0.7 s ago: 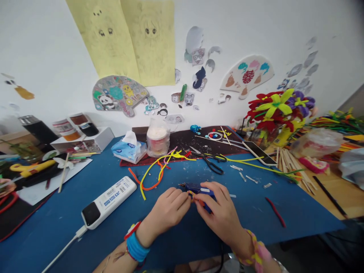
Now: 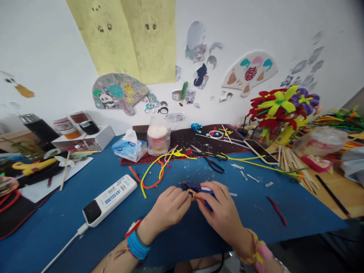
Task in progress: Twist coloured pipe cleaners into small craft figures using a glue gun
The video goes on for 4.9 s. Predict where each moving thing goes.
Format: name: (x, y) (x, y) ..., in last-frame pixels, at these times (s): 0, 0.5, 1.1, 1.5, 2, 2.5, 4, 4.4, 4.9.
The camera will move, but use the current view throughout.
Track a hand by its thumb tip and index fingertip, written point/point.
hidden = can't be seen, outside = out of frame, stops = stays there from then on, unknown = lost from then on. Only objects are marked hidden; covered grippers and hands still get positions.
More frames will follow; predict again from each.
left hand: (190, 201)/(191, 200) (190, 200)/(190, 201) (190, 200)/(190, 201) (190, 200)/(191, 200) (189, 200)/(189, 202) (189, 201)/(186, 207) (189, 202)/(188, 204) (189, 206)/(191, 206) (186, 194)/(185, 194)
right hand: (201, 198)/(197, 196) (210, 196)/(207, 193) (202, 199)/(197, 197) (228, 182)/(226, 184) (204, 199)/(198, 193) (203, 201)/(194, 199) (229, 189)/(232, 185) (209, 204)/(207, 199) (199, 188)/(193, 183)

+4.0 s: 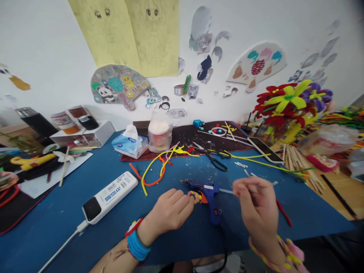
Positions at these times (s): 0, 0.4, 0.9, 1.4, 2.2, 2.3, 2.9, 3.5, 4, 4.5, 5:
pink and yellow pipe cleaner ring: (195, 197) (196, 199) (194, 189) (191, 173) (198, 180) (197, 181) (198, 184) (200, 175) (200, 171) (218, 186) (228, 163)
left hand: (192, 201)/(191, 204) (192, 206)/(194, 206) (189, 193)/(188, 194) (194, 181)/(188, 168) (201, 188)/(199, 172) (201, 189)/(199, 174) (203, 191)/(200, 177) (202, 182)/(198, 171) (202, 177)/(199, 172) (222, 198)/(213, 188) (196, 173)/(194, 171)
right hand: (236, 190)/(239, 185) (214, 204)/(212, 200) (203, 187)/(196, 182) (196, 173)/(193, 180) (200, 178)/(199, 185) (199, 179)/(199, 186) (200, 181)/(199, 189) (203, 173)/(202, 182) (203, 186)/(194, 187) (203, 200)/(186, 180) (214, 163)/(212, 163)

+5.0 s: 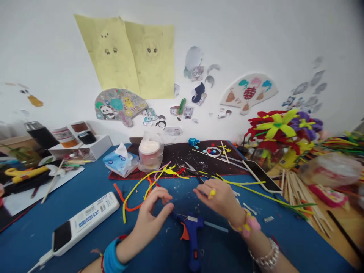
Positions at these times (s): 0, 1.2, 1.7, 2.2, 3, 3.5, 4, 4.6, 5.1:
pink and yellow pipe cleaner ring: (212, 193) hidden hidden hidden hidden hidden (233, 173) (231, 180) (242, 193)
left hand: (172, 204)/(171, 201) (169, 200)/(171, 191) (165, 200)/(169, 197) (169, 208)/(174, 209) (167, 200)/(167, 202) (166, 198)/(165, 195) (159, 195)/(159, 196) (168, 214)/(170, 221) (167, 207)/(158, 226)
right hand: (197, 192)/(196, 191) (314, 168)/(301, 165) unknown

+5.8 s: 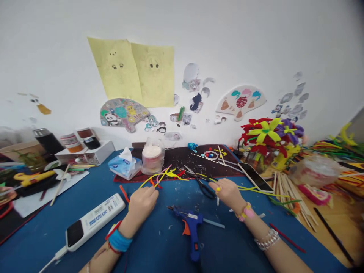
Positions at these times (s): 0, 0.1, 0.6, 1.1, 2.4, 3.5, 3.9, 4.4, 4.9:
pink and yellow pipe cleaner ring: (218, 190) (217, 186) (219, 182) (230, 174) (227, 177) (224, 180) (222, 179) (228, 176) (237, 176)
left hand: (155, 191)/(155, 197) (151, 185)/(157, 179) (154, 198)/(162, 199) (162, 216)/(171, 219) (190, 254)/(200, 251) (182, 250)/(202, 250) (179, 246)/(201, 247) (153, 197)/(159, 193) (149, 187)/(146, 187)
right hand: (215, 184)/(207, 184) (217, 180)/(204, 174) (212, 181)/(212, 179) (224, 176)/(228, 186) (223, 178)/(215, 172) (219, 182)/(214, 181) (218, 183)/(213, 182) (222, 184)/(219, 175) (235, 183)/(226, 179)

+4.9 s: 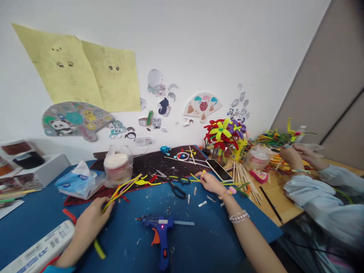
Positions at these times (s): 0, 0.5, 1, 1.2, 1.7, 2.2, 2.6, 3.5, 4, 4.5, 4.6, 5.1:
pink and yellow pipe cleaner ring: (204, 173) hidden hidden hidden hidden hidden hidden (159, 160) (165, 161) (166, 154) (165, 155) (166, 161)
yellow pipe cleaner petal: (140, 182) (140, 182) (140, 182) (140, 182) (140, 182) (140, 173) (143, 176) (147, 170) (155, 175) (157, 177) (156, 177) (161, 186)
lime green pipe cleaner: (206, 182) (198, 179) (195, 178) (195, 178) (194, 177) (197, 177) (195, 181) hidden hidden hidden hidden hidden
long yellow pipe cleaner: (113, 197) (116, 195) (115, 200) (116, 200) (103, 247) (103, 238) (126, 216) (136, 213) (136, 213) (136, 213) (136, 213) hidden
orange pipe cleaner: (72, 217) (79, 218) (79, 218) (79, 217) (78, 221) (77, 218) (66, 226) (48, 225) stops
left hand: (114, 202)/(111, 203) (115, 207)/(115, 208) (114, 209)/(115, 209) (114, 208)/(114, 213) (126, 194)/(128, 186) (143, 172)/(144, 172) (144, 167)/(142, 167) (142, 172)/(143, 173) (151, 177)/(146, 187) (159, 184)/(162, 185) (160, 184)/(163, 183) (158, 196)/(156, 206)
right hand: (203, 180)/(195, 177) (202, 180)/(196, 178) (200, 182)/(194, 180) (200, 182)/(194, 180) (199, 182)/(194, 180) (200, 181)/(195, 180) (198, 173)/(196, 168) (148, 174)/(159, 177) (157, 171)/(167, 179) (155, 166)/(164, 175) (153, 165)/(162, 173) (157, 174)/(167, 182)

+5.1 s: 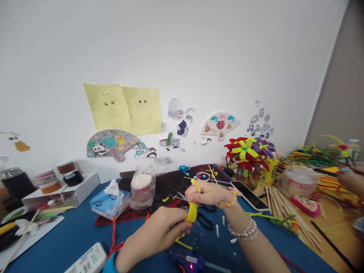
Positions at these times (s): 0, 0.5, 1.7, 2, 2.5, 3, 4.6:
pink and yellow pipe cleaner ring: (195, 184) (201, 182) (207, 198) (218, 202) (217, 203) (213, 217) (184, 195)
yellow pipe cleaner petal: (192, 213) (187, 214) (178, 202) (187, 213) (186, 210) (178, 220) (182, 229)
left hand: (191, 224)/(188, 236) (187, 209)/(194, 231) (182, 215)/(185, 227) (192, 228)/(198, 242) (188, 222)/(194, 241) (171, 208)/(187, 232) (187, 231)/(191, 246)
right hand: (189, 199)/(198, 208) (187, 199)/(184, 205) (187, 191)/(180, 183) (191, 189)/(189, 186) (192, 192)/(188, 187) (197, 203)/(181, 195) (177, 216)/(190, 226)

